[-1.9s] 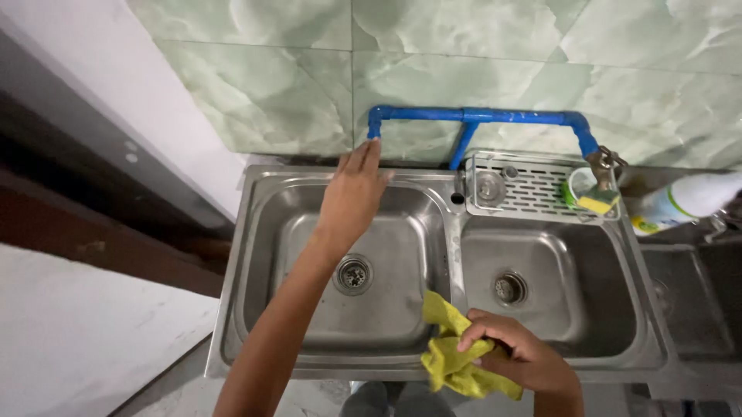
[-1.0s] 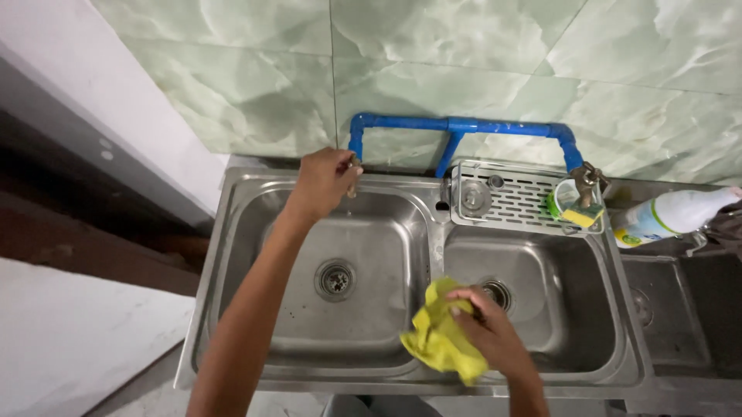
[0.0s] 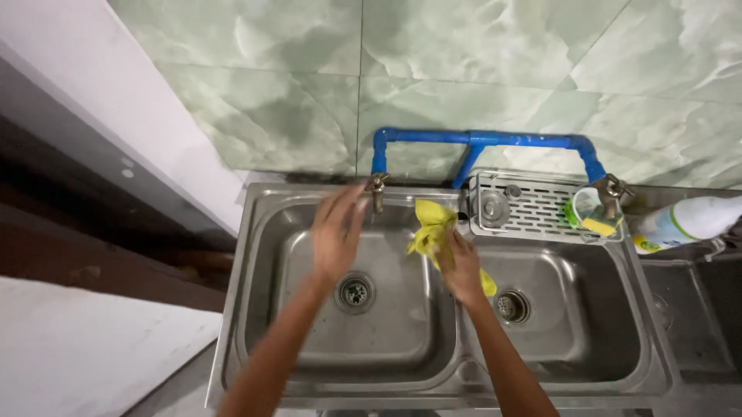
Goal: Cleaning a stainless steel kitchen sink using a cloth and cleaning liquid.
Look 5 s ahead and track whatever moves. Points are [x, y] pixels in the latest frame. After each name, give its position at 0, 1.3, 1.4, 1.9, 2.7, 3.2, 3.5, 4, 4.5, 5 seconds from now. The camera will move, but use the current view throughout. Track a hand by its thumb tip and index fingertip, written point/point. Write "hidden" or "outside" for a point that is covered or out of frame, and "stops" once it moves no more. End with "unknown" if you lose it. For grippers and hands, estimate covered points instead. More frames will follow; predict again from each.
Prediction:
yellow cloth: [436, 236] [458, 302] [464, 301] [480, 333] [463, 357] [476, 377] [454, 292] [426, 219] [268, 193] [194, 275]
left hand: [364, 211]/[368, 190] [362, 262]/[365, 260] [366, 265]/[358, 247] [398, 282]/[387, 272] [428, 327]/[417, 288] [434, 363]/[418, 322] [359, 335]/[350, 316] [218, 313]/[196, 303] [173, 320]/[173, 305] [139, 327]/[140, 312]
right hand: [438, 248]/[445, 224] [549, 320]/[567, 286] [559, 326]/[576, 297] [595, 330]/[592, 335] [489, 349]/[486, 325] [435, 377]/[464, 336] [441, 315]/[446, 275] [398, 210]/[411, 187] [244, 202]/[239, 176] [196, 303]/[185, 274]

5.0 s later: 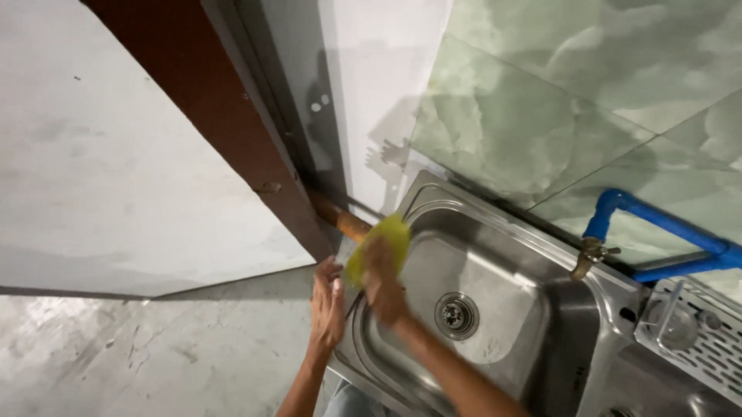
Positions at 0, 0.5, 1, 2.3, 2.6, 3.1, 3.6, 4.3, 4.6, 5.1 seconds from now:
yellow cloth: [379, 249] [433, 217] [397, 241] outside outside outside outside outside outside [621, 399]
left hand: [336, 279]/[330, 259] [316, 286]/[315, 272] [306, 276]/[312, 263] [326, 307]/[348, 311] [336, 317]/[357, 323] [378, 310]/[385, 318] [443, 301]/[441, 306] [399, 252]/[393, 264] [380, 251]/[380, 260] [540, 388]/[536, 383]
right hand: [368, 274]/[374, 245] [409, 241]/[420, 209] [372, 260]/[389, 231] outside outside outside outside outside outside [583, 396]/[608, 374]

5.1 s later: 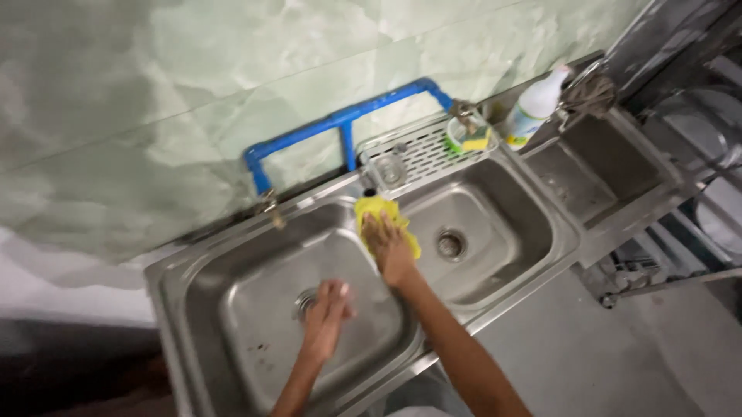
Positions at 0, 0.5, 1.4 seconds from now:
yellow cloth: [384, 226] [475, 264] [509, 144]
slotted metal rack holding sponge, soap tub and strainer: [427, 152] [432, 144] [435, 168]
left hand: [342, 292]/[346, 289] [379, 174]/[366, 175] [363, 220]/[357, 219]
right hand: [376, 251]/[363, 227] [479, 283]/[472, 264] [499, 160]/[494, 134]

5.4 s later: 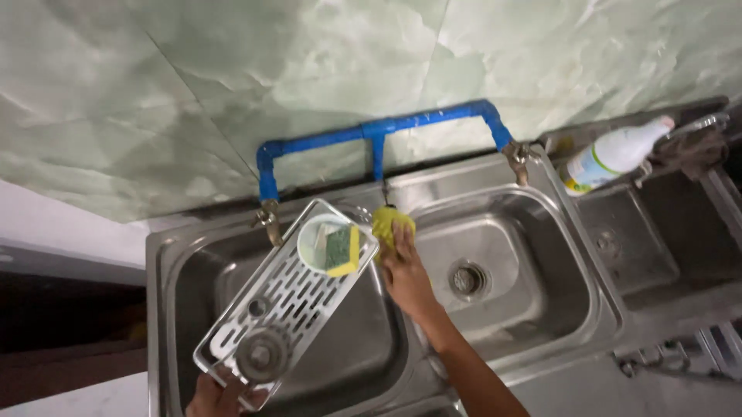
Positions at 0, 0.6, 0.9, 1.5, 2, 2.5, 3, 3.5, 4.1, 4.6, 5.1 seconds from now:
yellow cloth: [393, 229] [497, 351] [587, 324] [568, 230] [521, 225] [458, 237] [411, 245] [489, 227] [441, 237] [406, 255] [432, 326]
slotted metal rack holding sponge, soap tub and strainer: hidden [408, 218] [441, 202] [482, 190] [488, 183] [482, 179] [491, 179] [488, 181] [480, 180] stops
right hand: [384, 266]/[378, 239] [480, 373]/[476, 358] [565, 342]/[571, 325] [545, 232]/[539, 213] [525, 234]/[521, 201] [476, 232]/[475, 224] [445, 222]/[431, 216] [508, 206]/[504, 198] [465, 210]/[457, 204] [407, 261]/[406, 263] [418, 294]/[416, 308]

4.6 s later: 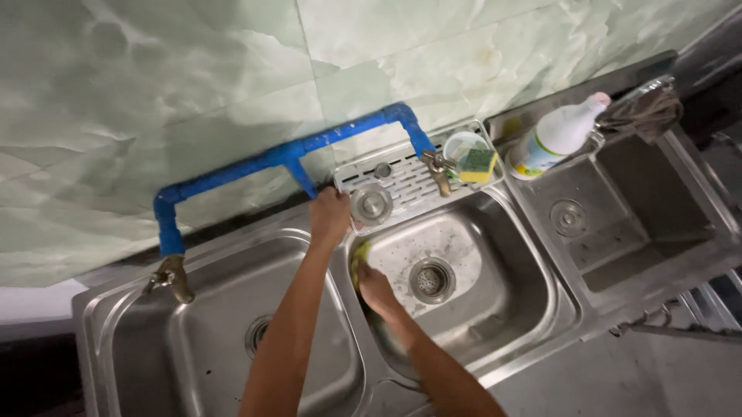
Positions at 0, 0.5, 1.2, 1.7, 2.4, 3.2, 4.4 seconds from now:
yellow cloth: [361, 262] [387, 343] [498, 341] [424, 355] [433, 287] [410, 271] [414, 339]
left hand: [347, 191]/[345, 202] [345, 196]/[340, 203] [347, 208]/[328, 200] [347, 253]/[338, 239] [357, 277]/[359, 256] [357, 277]/[363, 258] [357, 273]/[364, 260]
right hand: [361, 269]/[363, 269] [368, 310]/[369, 324] [441, 354]/[464, 363] [461, 367]/[449, 352] [412, 296]/[408, 276] [401, 282]/[389, 258] [421, 356]/[402, 338]

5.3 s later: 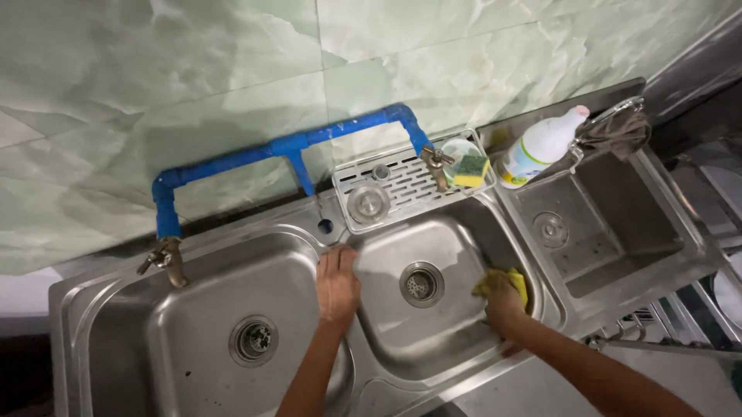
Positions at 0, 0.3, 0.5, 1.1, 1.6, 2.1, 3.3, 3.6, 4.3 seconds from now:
yellow cloth: [503, 287] [482, 250] [464, 227] [451, 322] [480, 310] [461, 307] [365, 259] [415, 235] [348, 247]
left hand: [344, 269]/[353, 254] [345, 270]/[352, 256] [347, 271]/[354, 257] [344, 268]/[351, 257] [345, 265]/[351, 259] [344, 263]/[349, 258] [343, 265]/[348, 260] [344, 263]/[348, 260] [331, 260]/[323, 246]
right hand: [493, 307]/[494, 288] [482, 261]/[465, 246] [458, 252]/[447, 228] [449, 332]/[454, 326] [438, 337]/[436, 328] [444, 305]/[446, 270] [362, 257]/[373, 234] [435, 220]/[423, 220] [346, 250]/[342, 243]

